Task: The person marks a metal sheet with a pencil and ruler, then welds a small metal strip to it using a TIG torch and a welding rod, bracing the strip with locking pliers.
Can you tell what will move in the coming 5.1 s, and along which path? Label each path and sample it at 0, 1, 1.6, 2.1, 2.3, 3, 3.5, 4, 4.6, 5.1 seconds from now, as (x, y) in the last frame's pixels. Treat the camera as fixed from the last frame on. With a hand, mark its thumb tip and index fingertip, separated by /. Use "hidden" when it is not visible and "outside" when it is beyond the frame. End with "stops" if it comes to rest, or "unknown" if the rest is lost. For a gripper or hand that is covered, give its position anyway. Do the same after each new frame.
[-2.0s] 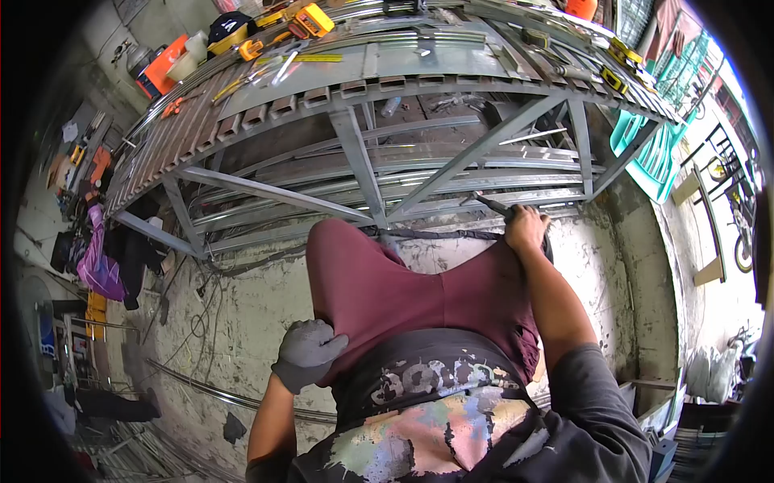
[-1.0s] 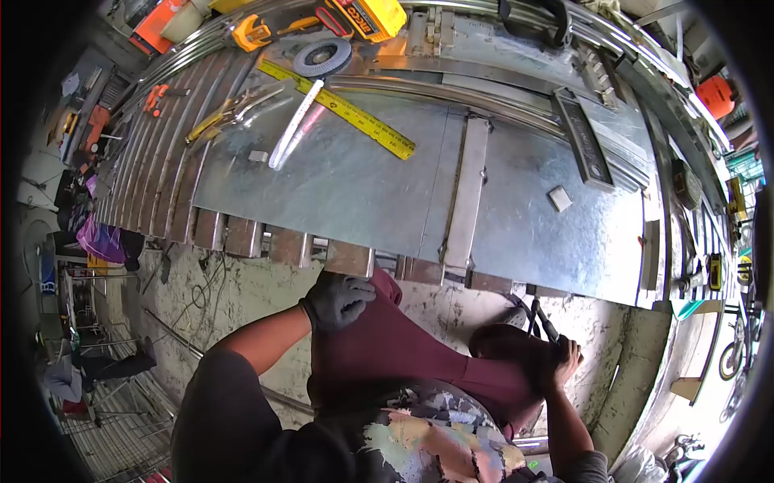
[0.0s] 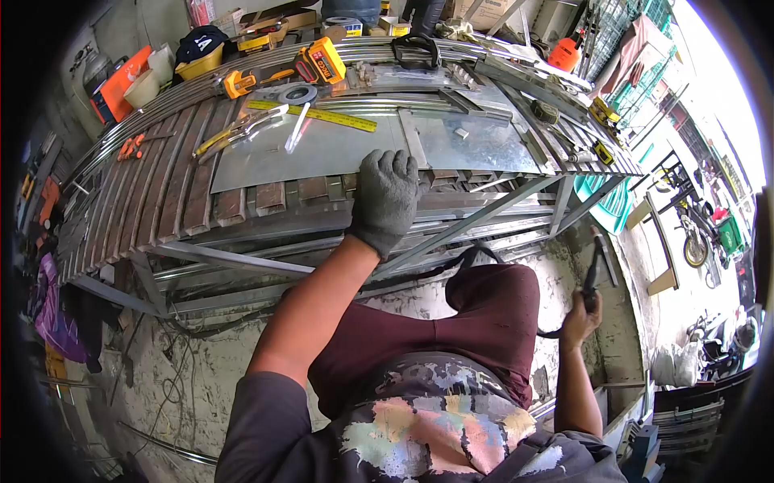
black TIG welding torch: (593, 275) (489, 257) (507, 264) (513, 267) (519, 277) (431, 103) (415, 107) (450, 114) (406, 111) (410, 113)
left hand: (424, 183)/(410, 165) (279, 143)/(278, 139) (355, 173)/(358, 161) (324, 148)/(322, 131) (325, 151)/(325, 136) (406, 249)/(410, 237) (330, 290)/(329, 288) (331, 257)/(330, 255) (355, 212)/(355, 211) (359, 213)/(359, 213)
right hand: (579, 290)/(583, 289) (503, 271)/(507, 259) (516, 277)/(520, 264) (511, 270)/(518, 260) (512, 274)/(519, 265) (449, 127)/(458, 95) (429, 117)/(433, 101) (452, 130)/(453, 127) (412, 131)/(425, 111) (415, 134)/(429, 113)

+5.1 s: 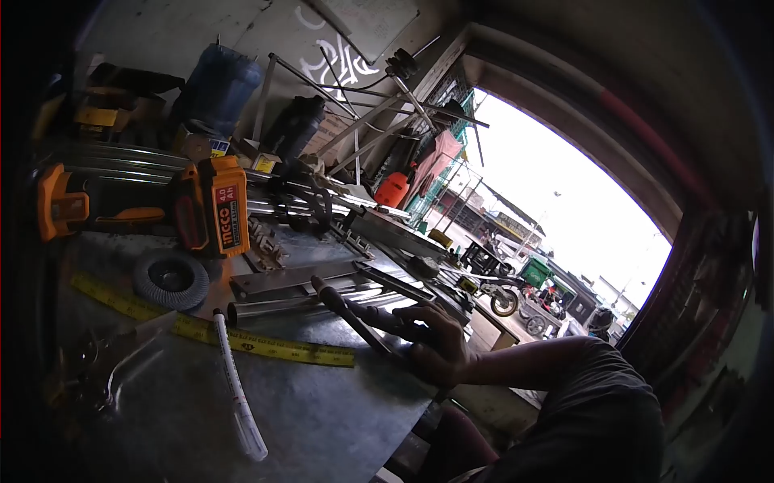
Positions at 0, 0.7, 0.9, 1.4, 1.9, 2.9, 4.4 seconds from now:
black TIG welding torch: (377, 318) (377, 319) (383, 317) (464, 326) (425, 292) (494, 252) hidden
small flat metal strip: hidden hidden hidden hidden (303, 469) hidden outside
left hand: (238, 428)/(236, 427) (244, 430)/(242, 430) (253, 446)/(252, 446) outside/(500, 474) (315, 479)/(304, 464) unknown
right hand: (413, 352)/(402, 315) (406, 348)/(399, 314) (407, 350)/(404, 312) (427, 344)/(418, 317) (413, 341)/(406, 300) (493, 276)/(484, 265) (316, 272)/(294, 238)

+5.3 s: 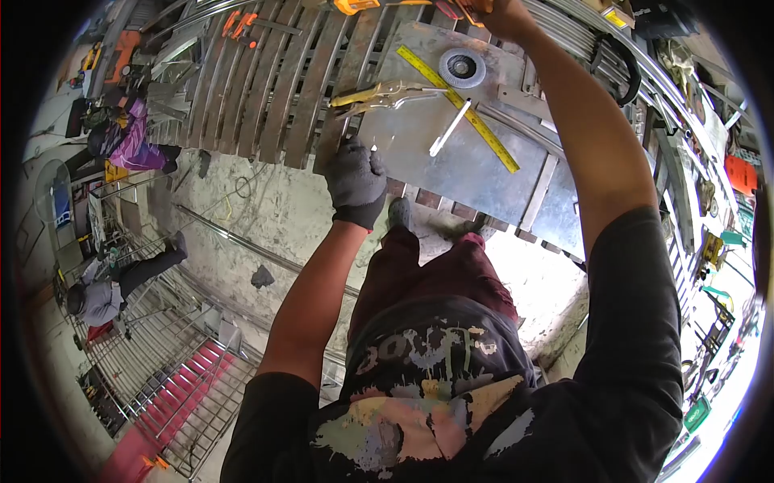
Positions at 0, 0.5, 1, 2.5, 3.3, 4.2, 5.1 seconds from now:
small flat metal strip: (374, 147) (377, 158) (381, 170) hidden (515, 230) stops
orange cordless power tool: (435, 5) (427, 31) (420, 56) (418, 44) stops
left hand: (370, 157)/(369, 164) (378, 160)/(371, 163) (381, 176)/(376, 182) (480, 235)/(490, 224) (508, 237)/(520, 224) (373, 220)/(374, 204) (451, 156)/(466, 120)
right hand: (463, 9)/outside (482, 47)/(489, 46) (490, 60)/(489, 55) (561, 287)/(563, 272) (539, 331)/(545, 327) (535, 303)/(538, 304) (487, 353)/(495, 352)

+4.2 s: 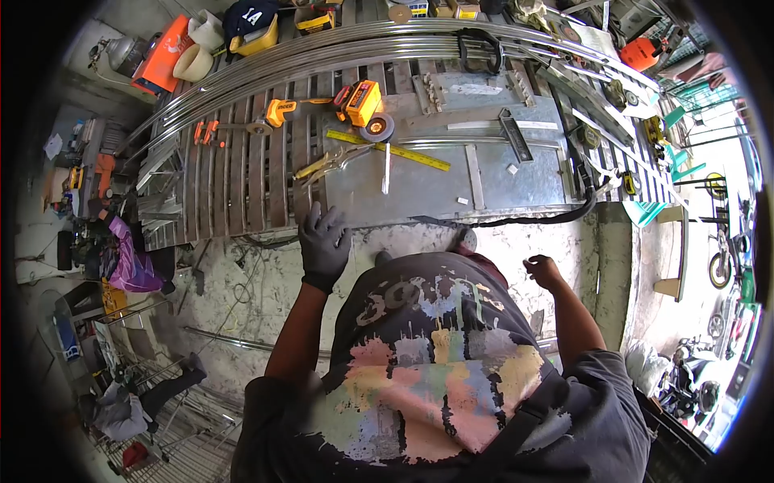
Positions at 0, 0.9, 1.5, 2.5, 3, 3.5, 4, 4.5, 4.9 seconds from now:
small flat metal strip: (462, 200) (462, 200) (462, 200) (480, 227) (492, 245) (499, 253) (504, 250) (489, 256) (477, 261)
silver locking pliers: (605, 178) (605, 178) (605, 173) (614, 179) (620, 183) stops
left hand: (348, 231)/(344, 219) (383, 161)/(380, 132) (439, 212)/(445, 196) (468, 201)/(469, 194) (527, 240)/(546, 228) (521, 245)/(530, 238) (541, 255)/(555, 249) (546, 258)/(559, 251) (535, 260)/(539, 256)
right hand: (523, 262)/(529, 265) (509, 333)/(518, 331) (600, 178)/(602, 191) (608, 188)/(619, 190) (564, 252)/(559, 236) (560, 266)/(573, 256) (553, 285)/(565, 273) (541, 281)/(566, 248) (521, 287)/(541, 254)

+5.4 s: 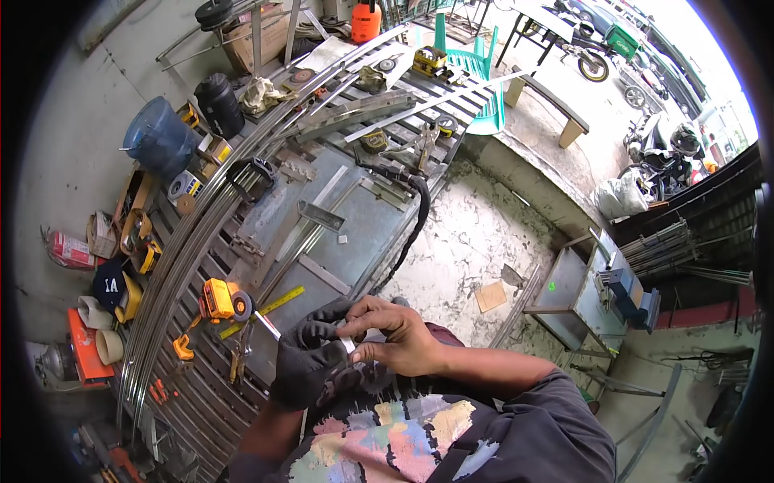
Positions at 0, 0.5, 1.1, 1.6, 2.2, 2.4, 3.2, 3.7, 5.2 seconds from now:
small flat metal strip: (348, 345) (387, 282) (415, 248) (418, 244) (394, 265) (379, 282) (361, 288) (334, 303) (248, 470)
left hand: (344, 346)/(348, 338) (307, 314)/(326, 307) (313, 317)/(328, 310) (321, 313)/(334, 304) (343, 301)/(339, 277) (351, 297)/(353, 275) (334, 299)/(339, 288) (303, 327)/(308, 313) outside
right hand: (351, 361)/(339, 335) (359, 310)/(372, 275) (384, 260)/(413, 244) (388, 253)/(417, 237) (365, 277)/(390, 257) (356, 291)/(371, 272) (350, 306)/(356, 290) (328, 333)/(317, 319) (270, 438)/(250, 439)

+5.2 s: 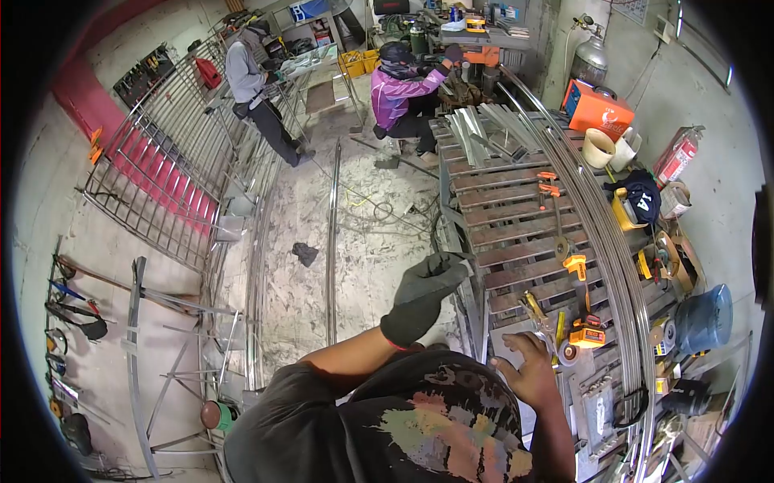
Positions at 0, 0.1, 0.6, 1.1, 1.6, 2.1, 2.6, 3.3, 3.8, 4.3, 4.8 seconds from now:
small flat metal strip: (467, 267) (461, 269) (518, 341) (557, 380) (571, 434) (583, 448) (591, 460) (585, 454) (590, 467) outside outside
left hand: (462, 272)/(467, 262) (457, 274)/(462, 266) (512, 348)/(523, 336) (554, 379)/(562, 378) (570, 428)/(574, 433) (581, 444)/(585, 446) (589, 458)/(597, 454) (582, 453)/(589, 448) (581, 465)/(595, 460) (583, 453)/(599, 447) (601, 469)/(616, 466)
right hand: (495, 364)/(507, 341) (494, 359)/(506, 335) (511, 354)/(523, 330) (535, 399)/(585, 388) (508, 459)/(540, 479) (530, 473)/(556, 479) outside/(565, 480) (552, 474)/(587, 462) (580, 476)/(593, 471) outside unknown

